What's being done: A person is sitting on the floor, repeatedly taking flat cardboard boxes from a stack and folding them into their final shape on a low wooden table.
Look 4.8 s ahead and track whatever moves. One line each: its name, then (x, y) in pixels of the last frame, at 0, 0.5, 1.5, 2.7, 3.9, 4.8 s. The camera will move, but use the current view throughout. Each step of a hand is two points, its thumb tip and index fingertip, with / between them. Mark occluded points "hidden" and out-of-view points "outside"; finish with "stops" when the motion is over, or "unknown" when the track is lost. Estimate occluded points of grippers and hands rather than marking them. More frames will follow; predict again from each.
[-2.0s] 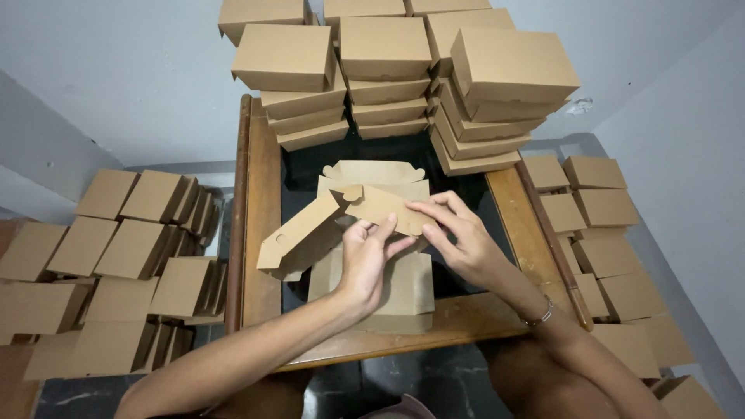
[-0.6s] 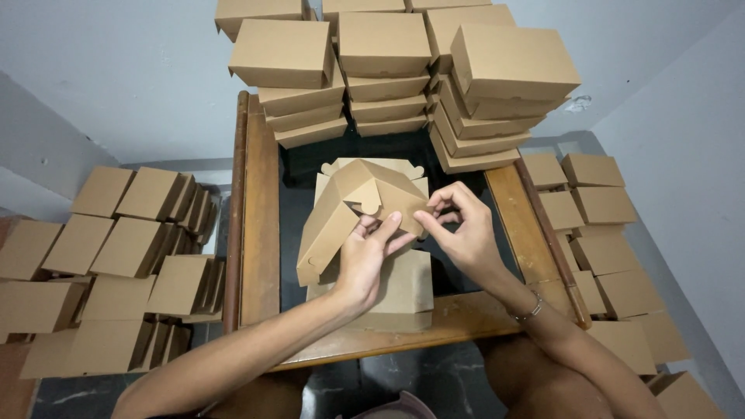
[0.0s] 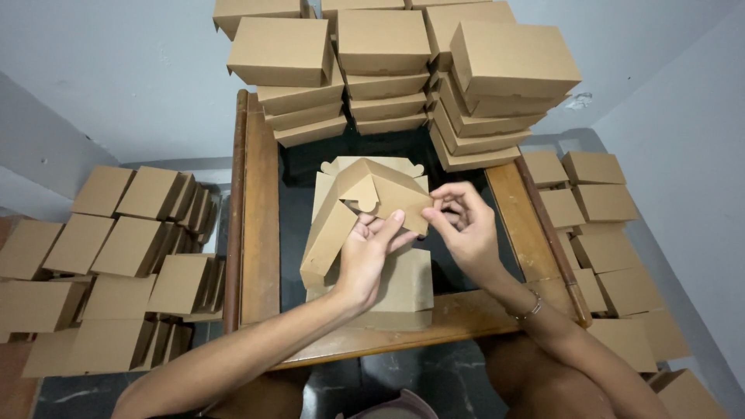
partly folded brown cardboard box: (361, 209) (360, 211) (387, 266) (379, 260) (345, 179) (388, 214)
left hand: (405, 209)/(397, 206) (411, 205)/(413, 207) (392, 253)/(402, 238) (394, 203)/(402, 197) (412, 213)/(421, 187) (412, 206)/(407, 199)
right hand: (427, 208)/(430, 198) (415, 223)/(427, 226) (434, 211)/(433, 177) (409, 227)/(404, 187) (432, 175)/(417, 205) (419, 197)/(428, 197)

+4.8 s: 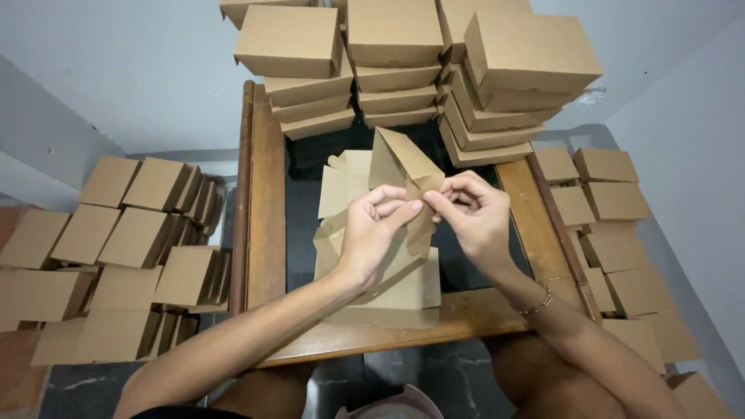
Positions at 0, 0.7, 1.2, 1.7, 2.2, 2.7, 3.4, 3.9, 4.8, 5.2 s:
partly folded brown cardboard box: (396, 209) (402, 208) (401, 214) (403, 219) (383, 219) (351, 208) (389, 216) (395, 202) (390, 167) (393, 168)
left hand: (421, 202)/(415, 194) (422, 210)/(416, 202) (430, 209)/(427, 187) (419, 215)/(424, 195) (424, 218)/(435, 199) (423, 235)/(439, 229) (391, 179)/(381, 157) (400, 188)/(414, 198) (420, 208)/(425, 191) (419, 211)/(423, 190)
right hand: (428, 192)/(437, 193) (434, 190)/(444, 191) (441, 190)/(438, 174) (436, 198)/(436, 183) (433, 204)/(436, 190) (426, 210)/(427, 195) (422, 211)/(430, 166) (419, 226)/(428, 188) (429, 206)/(445, 202) (433, 203)/(450, 201)

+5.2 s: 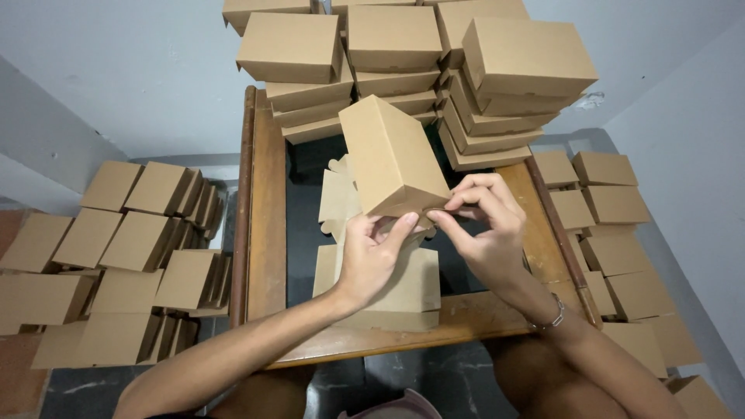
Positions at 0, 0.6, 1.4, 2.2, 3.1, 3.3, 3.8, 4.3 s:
partly folded brown cardboard box: (393, 175) (402, 188) (398, 199) (373, 208) (354, 216) (358, 215) (375, 226) (372, 238)
left hand: (419, 217)/(423, 197) (415, 211)/(415, 198) (441, 206)/(444, 204) (390, 235)/(411, 228) (366, 211)/(370, 198) (376, 207)/(381, 189) (401, 227)/(407, 202) (405, 228)/(408, 216)
right hand: (432, 209)/(450, 207) (460, 194)/(461, 212) (453, 198)/(458, 237) (426, 224)/(430, 182) (383, 195)/(381, 191) (393, 197)/(397, 196) (410, 206)/(405, 193) (403, 221)/(400, 199)

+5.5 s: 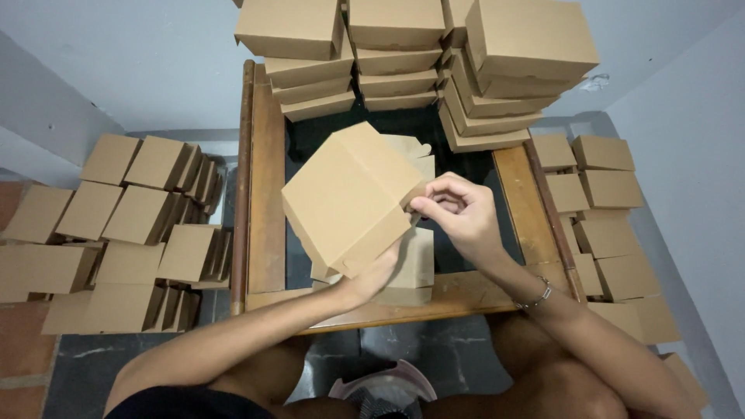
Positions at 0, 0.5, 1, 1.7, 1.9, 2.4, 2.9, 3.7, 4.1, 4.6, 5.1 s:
partly folded brown cardboard box: (352, 200) (375, 201) (375, 199) (381, 207) (382, 207) (378, 206) (377, 216) (366, 202) (374, 207) (356, 207) (348, 211)
left hand: (399, 219)/(397, 191) (404, 202)/(401, 199) (404, 206)/(401, 201) (412, 215)/(412, 208) (415, 223)/(412, 215) (407, 213)/(404, 205) (400, 201)/(404, 198) (391, 234)/(422, 219) (413, 246)/(412, 230) (400, 213)/(393, 205) (389, 205)/(388, 204)
right hand: (411, 200)/(422, 200) (411, 198)/(421, 196) (417, 196)/(426, 194) (422, 188)/(421, 177) (414, 198)/(416, 187) (417, 196)/(418, 183) (391, 271)/(395, 177) (418, 231)/(433, 152) (412, 210)/(427, 183) (405, 204)/(410, 196) (408, 203)/(406, 195)

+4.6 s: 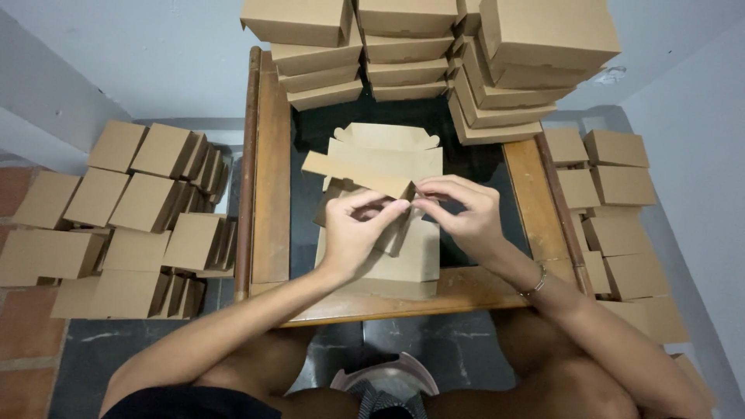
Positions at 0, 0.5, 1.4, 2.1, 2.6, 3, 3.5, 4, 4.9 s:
partly folded brown cardboard box: (363, 200) (355, 204) (353, 213) (369, 213) (372, 218) (369, 211) (367, 209) (357, 213) (352, 203)
left hand: (408, 207)/(401, 198) (397, 199)/(397, 198) (404, 209)/(406, 200) (435, 254)/(418, 193) (442, 264)/(423, 197) (426, 245)/(417, 195) (409, 211)/(403, 199) (405, 205)/(398, 193) (402, 238)/(400, 239)
right hand: (414, 198)/(419, 190) (416, 196)/(415, 188) (415, 197)/(416, 184) (428, 190)/(431, 186) (427, 196)/(428, 195) (423, 198)/(426, 194) (423, 207)/(410, 199) (433, 208)/(416, 202) (438, 192)/(435, 169)

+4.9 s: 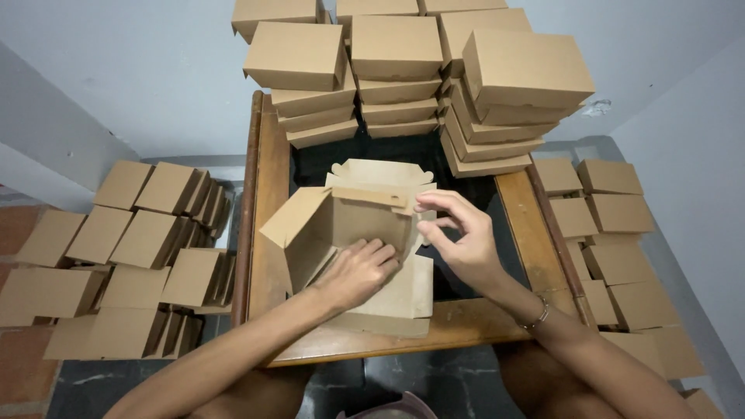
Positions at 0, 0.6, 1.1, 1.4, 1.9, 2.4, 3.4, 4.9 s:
partly folded brown cardboard box: (343, 233) (331, 248) (328, 248) (326, 251) (325, 252) (327, 255) (330, 242) (330, 225)
left hand: (393, 265)/(392, 266) (398, 269)/(396, 264) (410, 241)/(409, 230) (399, 232)/(400, 227) (400, 235)/(400, 223) (398, 234)/(398, 222) (384, 238)/(392, 218) (381, 233)/(379, 225)
right hand: (422, 221)/(418, 200) (398, 233)/(395, 223) (400, 227)/(393, 222) (396, 229)/(389, 223) (393, 220)/(388, 221) (398, 217)/(388, 218) (400, 220)/(393, 213) (389, 249)/(382, 246)

